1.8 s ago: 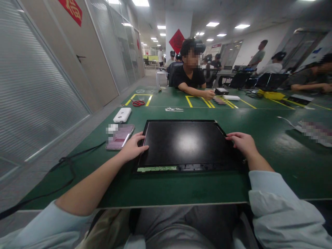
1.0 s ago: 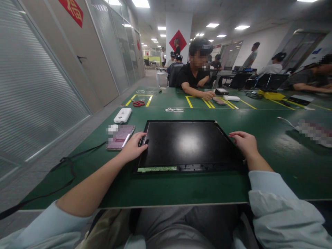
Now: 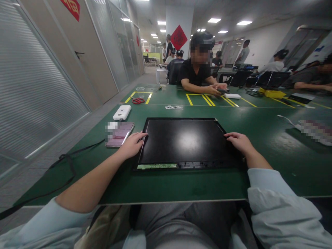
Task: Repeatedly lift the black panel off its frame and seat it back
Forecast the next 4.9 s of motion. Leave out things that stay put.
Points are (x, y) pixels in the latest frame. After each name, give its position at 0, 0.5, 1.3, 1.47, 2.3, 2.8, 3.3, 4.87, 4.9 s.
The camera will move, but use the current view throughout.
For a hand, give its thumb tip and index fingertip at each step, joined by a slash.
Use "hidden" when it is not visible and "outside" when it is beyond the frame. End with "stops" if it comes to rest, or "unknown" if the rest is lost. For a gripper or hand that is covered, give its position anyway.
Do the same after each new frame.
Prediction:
glossy black panel: (185, 140) (186, 139) (185, 137) (185, 137) (186, 135) (186, 135) (186, 135) (187, 131) (187, 131)
left hand: (144, 141)/(148, 135) (144, 139)/(147, 130) (143, 136)/(141, 125) (143, 136)/(141, 125) (147, 135)/(149, 127) (143, 138)/(152, 127) (150, 138)/(152, 127) (149, 139)/(149, 125) (149, 139)/(149, 125)
right hand: (228, 140)/(224, 137) (228, 139)/(224, 137) (228, 140)/(225, 137) (228, 140)/(224, 137) (228, 139)/(224, 137) (228, 139)/(224, 137) (228, 139)/(225, 137) (231, 131)/(227, 128) (231, 130)/(226, 128)

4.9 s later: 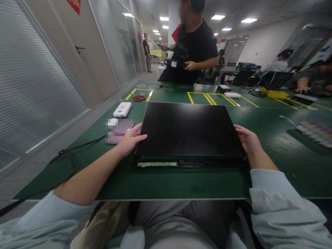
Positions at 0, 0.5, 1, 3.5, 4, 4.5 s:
glossy black panel: (189, 129) (189, 128) (193, 127) hidden (218, 117) (191, 129)
left hand: (150, 137)/(150, 122) (147, 135)/(150, 124) (148, 132)/(151, 126) (148, 133)/(149, 142) (147, 131)/(148, 127) (147, 132)/(150, 126)
right hand: (234, 130)/(229, 127) (235, 129)/(224, 128) (242, 128)/(232, 126) unknown

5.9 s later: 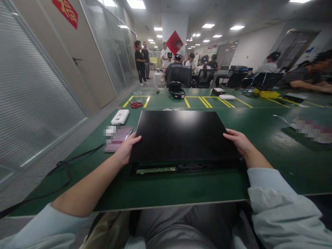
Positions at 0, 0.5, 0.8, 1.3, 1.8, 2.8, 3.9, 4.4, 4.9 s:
left hand: (144, 139)/(145, 131) (146, 139)/(142, 129) (147, 143)/(145, 130) (149, 145)/(147, 128) stops

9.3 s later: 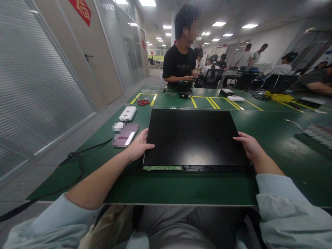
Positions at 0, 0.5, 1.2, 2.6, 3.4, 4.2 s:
left hand: (156, 147)/(155, 130) (156, 147)/(155, 129) (156, 148)/(153, 134) stops
right hand: (232, 139)/(232, 134) (232, 139)/(232, 134) (232, 139)/(232, 134) (235, 137)/(234, 129) (235, 136)/(239, 126) (233, 139)/(233, 133)

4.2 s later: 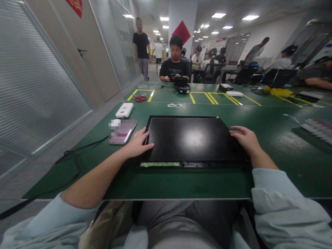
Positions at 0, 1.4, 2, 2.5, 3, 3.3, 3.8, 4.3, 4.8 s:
left hand: (154, 144)/(149, 133) (153, 145)/(149, 132) (146, 138)/(150, 127) (145, 133)/(143, 125) (147, 134)/(143, 125) (148, 133)/(145, 126) (150, 136)/(151, 131) (151, 133)/(150, 129) (151, 134)/(151, 124)
right hand: (230, 135)/(230, 129) (230, 137)/(228, 134) (229, 137)/(226, 135) (229, 138)/(226, 135) (229, 138)/(225, 135) (229, 138)/(225, 135) (229, 138)/(226, 135) (229, 138)/(226, 134) (229, 134)/(227, 133)

